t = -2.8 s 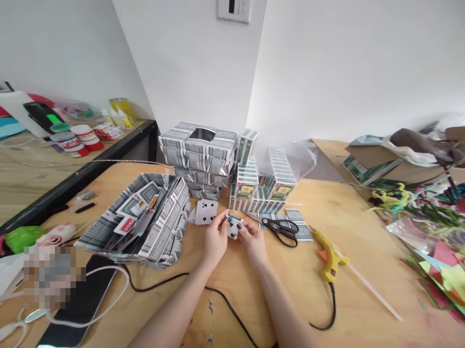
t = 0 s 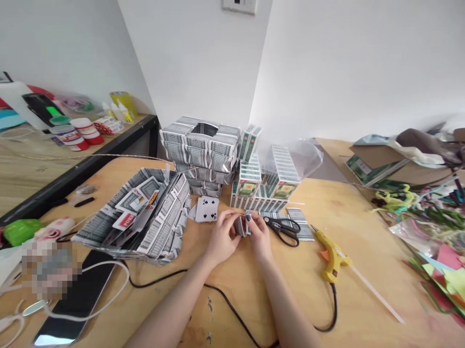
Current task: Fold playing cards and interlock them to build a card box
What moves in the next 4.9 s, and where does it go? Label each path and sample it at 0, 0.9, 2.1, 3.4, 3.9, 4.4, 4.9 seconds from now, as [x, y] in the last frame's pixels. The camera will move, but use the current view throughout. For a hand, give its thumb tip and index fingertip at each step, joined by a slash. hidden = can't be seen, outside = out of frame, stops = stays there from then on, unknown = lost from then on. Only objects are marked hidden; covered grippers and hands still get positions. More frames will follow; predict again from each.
right hand: [249, 220]/[249, 216] [240, 224]/[243, 218] [236, 232]/[245, 207] [244, 222]/[241, 217] [245, 220]/[236, 221] [245, 221]/[235, 224] [244, 222]/[237, 228]

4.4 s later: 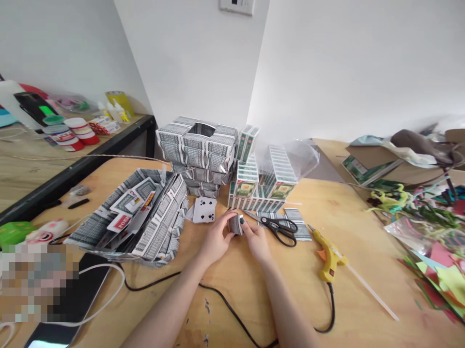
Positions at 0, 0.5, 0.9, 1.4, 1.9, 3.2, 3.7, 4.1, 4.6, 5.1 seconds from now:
folded playing card unit: [236, 224] [236, 226] [236, 223] [234, 222] [235, 222] [235, 231] [242, 216] [241, 221] [239, 218] hidden
four of clubs card: [204, 210] [204, 210] [204, 210] [204, 210] [204, 210] [204, 210] [206, 205] [209, 207] [220, 204] [243, 221]
left hand: [230, 235]/[237, 215] [231, 235]/[238, 216] [230, 233]/[235, 213] [229, 231]/[235, 213] [230, 227]/[230, 209] [230, 226]/[229, 237] [220, 222]/[216, 207] [218, 222]/[218, 206] [225, 222]/[230, 213] [239, 236]/[246, 234]
right hand: [242, 222]/[232, 225] [242, 223]/[235, 229] [242, 224]/[236, 220] [238, 228]/[234, 217] [237, 226]/[236, 223] [241, 225]/[237, 237] [248, 218]/[250, 213] [252, 221]/[254, 214] [249, 218]/[240, 221] [247, 220]/[247, 228]

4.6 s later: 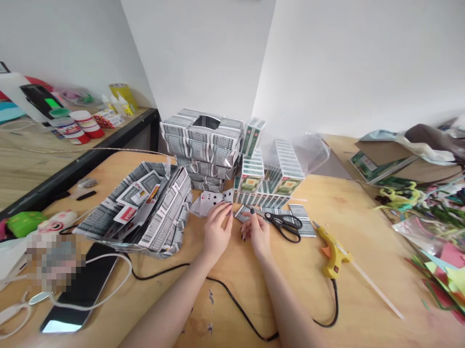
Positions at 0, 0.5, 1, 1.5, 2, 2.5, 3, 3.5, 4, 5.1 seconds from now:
four of clubs card: [224, 198] [247, 215] [244, 218] [241, 219] [239, 219] [237, 215] [238, 211] [251, 213] [242, 207] [247, 213]
three of spades card: [209, 203] [209, 203] [216, 201] [216, 201] [220, 204] [222, 202] [222, 206] [231, 213] [230, 208] [237, 216]
left hand: [229, 216]/[234, 207] [243, 231]/[250, 228] [222, 214]/[223, 202] [224, 213]/[222, 203] [214, 211]/[216, 201] [227, 215]/[226, 209] [241, 226]/[243, 216] [218, 212]/[218, 202] [242, 227]/[248, 217] [230, 212]/[232, 209]
right hand: [253, 213]/[244, 216] [251, 214]/[251, 222] [250, 215]/[253, 218] [254, 214]/[253, 221] [251, 213]/[249, 219] [243, 215]/[244, 213] [246, 214]/[244, 212] [262, 215]/[263, 214] [247, 215]/[244, 214] [247, 212]/[239, 217]

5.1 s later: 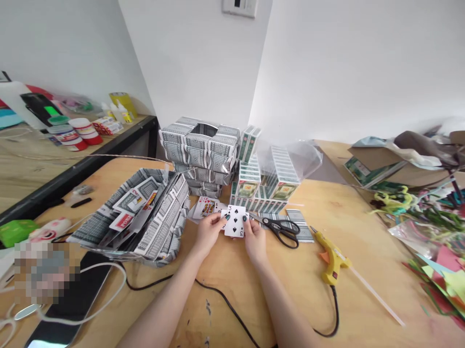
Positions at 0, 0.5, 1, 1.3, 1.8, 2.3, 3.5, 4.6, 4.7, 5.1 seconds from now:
left hand: [227, 218]/[230, 215] [227, 220]/[229, 214] [225, 219]/[228, 214] [226, 223]/[229, 217] [229, 225]/[233, 216] [228, 224]/[232, 216] [230, 226]/[233, 218] [232, 226]/[228, 225] stops
right hand: [245, 218]/[237, 222] [241, 220]/[237, 220] [242, 221]/[239, 223] [243, 221]/[241, 224] [245, 222]/[242, 221] [244, 223]/[241, 222] [243, 225]/[240, 225] [240, 225]/[240, 230] stops

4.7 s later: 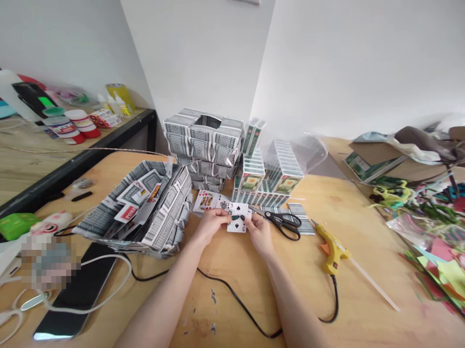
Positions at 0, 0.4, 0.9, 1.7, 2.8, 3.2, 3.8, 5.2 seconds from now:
three of spades card: [238, 217] [235, 218] [236, 219] [237, 215] [235, 216] [233, 215] [237, 212] [248, 219]
left hand: [234, 218]/[231, 218] [233, 212]/[231, 217] [233, 213]/[230, 223] [229, 210]/[228, 225] [231, 213]/[230, 217] [228, 212]/[228, 214] [238, 219]/[237, 224] [241, 223]/[243, 228]
right hand: [244, 218]/[243, 222] [241, 220]/[237, 216] [240, 221]/[237, 219] [243, 218]/[240, 215] [241, 218]/[237, 215] [242, 218]/[236, 212] [248, 220]/[243, 222] [256, 216]/[254, 211]

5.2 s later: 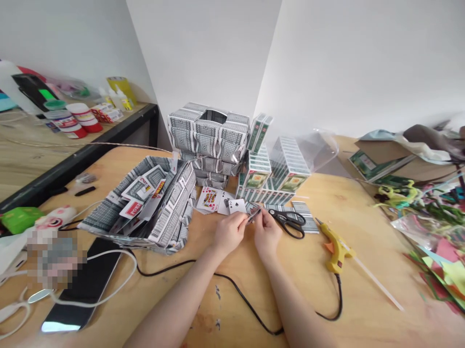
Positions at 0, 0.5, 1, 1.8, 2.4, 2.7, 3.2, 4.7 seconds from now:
four of clubs card: [255, 215] [248, 211] [256, 213] [254, 209] [251, 214] [238, 231] stops
three of spades card: [252, 217] [240, 212] [254, 215] [251, 209] [250, 208] [240, 210] [244, 216] [245, 217]
left hand: [245, 221]/[247, 226] [236, 213]/[237, 215] [249, 221]/[250, 225] [246, 218]/[247, 220] [244, 215]/[244, 219] [236, 210]/[234, 213] [241, 214]/[235, 219] [240, 213]/[242, 198]
right hand: [260, 214]/[258, 209] [251, 215]/[245, 213] [257, 217]/[253, 221] [253, 217]/[251, 219] [250, 218]/[250, 223] [255, 213]/[249, 222] [251, 215]/[250, 227] [253, 216]/[252, 212]

